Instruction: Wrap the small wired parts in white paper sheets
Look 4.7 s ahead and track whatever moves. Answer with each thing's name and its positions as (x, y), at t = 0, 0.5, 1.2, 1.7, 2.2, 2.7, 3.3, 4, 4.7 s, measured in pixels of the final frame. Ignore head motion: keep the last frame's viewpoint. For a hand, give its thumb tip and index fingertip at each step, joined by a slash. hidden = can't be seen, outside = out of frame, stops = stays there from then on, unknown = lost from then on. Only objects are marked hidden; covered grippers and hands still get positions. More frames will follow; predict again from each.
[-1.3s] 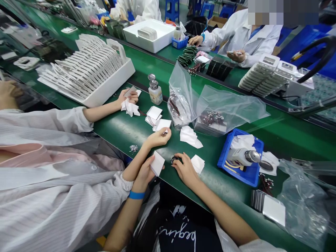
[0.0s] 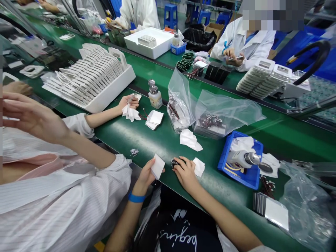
white square wired panel: (158, 167) (164, 166) (176, 176) (187, 185) (193, 186) stops
folded white wipe: (199, 167) (199, 167) (196, 167) (201, 169) (209, 182) (198, 179) (196, 179) (261, 163) (260, 162)
right hand: (174, 168)/(173, 168) (176, 164)/(175, 160) (200, 167)/(197, 166) (201, 166)/(202, 167) (207, 179)/(205, 180) (196, 177)/(194, 178) (196, 174)/(195, 176) (259, 159)/(256, 157) (256, 160)/(257, 155)

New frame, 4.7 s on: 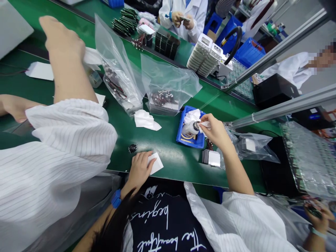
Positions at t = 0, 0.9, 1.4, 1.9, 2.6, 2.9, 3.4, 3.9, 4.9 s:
folded white wipe: (203, 126) (167, 154) (160, 154) (166, 155) (169, 167) (170, 167) (168, 160) stops
right hand: (200, 125)/(200, 121) (166, 153)/(166, 154) (159, 151)/(159, 152) (162, 154)/(164, 154) (164, 166)/(165, 166) (165, 166)/(166, 165) (164, 159)/(166, 158) (163, 158)/(163, 156) (162, 159)/(163, 159)

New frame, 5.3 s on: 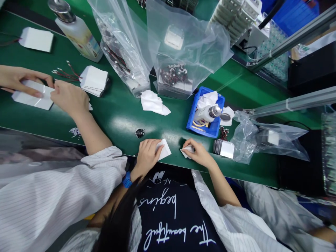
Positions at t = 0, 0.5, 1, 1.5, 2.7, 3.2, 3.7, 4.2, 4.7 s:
white square wired panel: (163, 150) (162, 153) (177, 113) stops
white square wired panel: (227, 149) (227, 149) (227, 149) (227, 149) (236, 154) (235, 150) (234, 147) (234, 145) (194, 168)
left hand: (162, 146)/(161, 142) (166, 162)/(168, 149) (187, 124)/(179, 106) (181, 132)/(180, 120) (185, 156)/(189, 165) (184, 155)/(189, 163) (183, 157)/(189, 164) (184, 157)/(187, 165) (185, 156)/(194, 169)
right hand: (182, 150)/(183, 149) (182, 146)/(185, 145) (183, 147)/(185, 146) (188, 151)/(187, 146) (236, 160)/(238, 153) unknown

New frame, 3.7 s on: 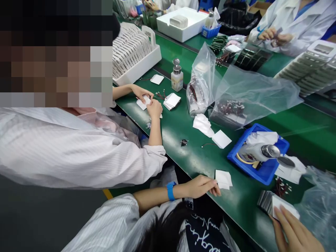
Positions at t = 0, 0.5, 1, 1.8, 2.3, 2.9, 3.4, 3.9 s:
white square wired panel: (297, 213) (296, 209) (228, 196) (200, 174) (189, 164) (193, 174) (193, 187) (194, 188)
left hand: (218, 180)/(220, 196) (217, 183)/(217, 195) (220, 179)/(226, 202) (201, 184)/(201, 185) (159, 93)/(168, 107) (195, 170)/(188, 176) (195, 187)/(187, 187) (197, 190)/(192, 190)

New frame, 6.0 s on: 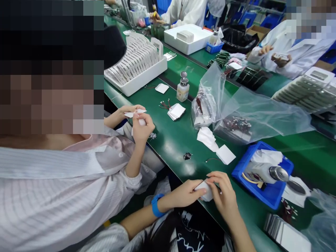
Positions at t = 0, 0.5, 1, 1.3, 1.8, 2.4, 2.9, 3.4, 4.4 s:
white square wired panel: (205, 190) (211, 189) (212, 183) (212, 187) (220, 196) (213, 193) (208, 191) (206, 186) (207, 180)
left hand: (206, 189)/(203, 196) (212, 191)/(213, 196) (211, 187)/(212, 192) (210, 180)/(207, 190) (220, 192)/(213, 201) (214, 194)/(209, 201) (209, 189)/(204, 197) (207, 186)/(204, 193) (206, 183)/(209, 184)
right hand: (209, 181)/(207, 183) (217, 188)/(212, 188) (207, 188)/(205, 184) (211, 202)/(210, 197) (229, 196)/(228, 189) (218, 191)/(215, 187) (213, 186)/(209, 183) (211, 182)/(207, 180) (212, 181)/(212, 182)

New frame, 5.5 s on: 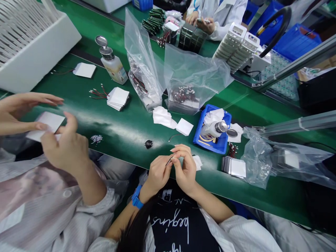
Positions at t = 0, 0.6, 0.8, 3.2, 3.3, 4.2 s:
white square wired panel: (170, 160) (170, 161) (170, 161) (166, 181) (166, 180) hidden
left hand: (170, 162)/(176, 161) (169, 163)/(174, 164) (169, 163)/(175, 163) (118, 95)/(118, 91) (114, 92)/(114, 92) unknown
right hand: (175, 157)/(173, 159) (170, 160)/(173, 159) (171, 159)/(172, 160) (160, 146)/(160, 148) (156, 148)/(155, 149) (146, 139)/(148, 141)

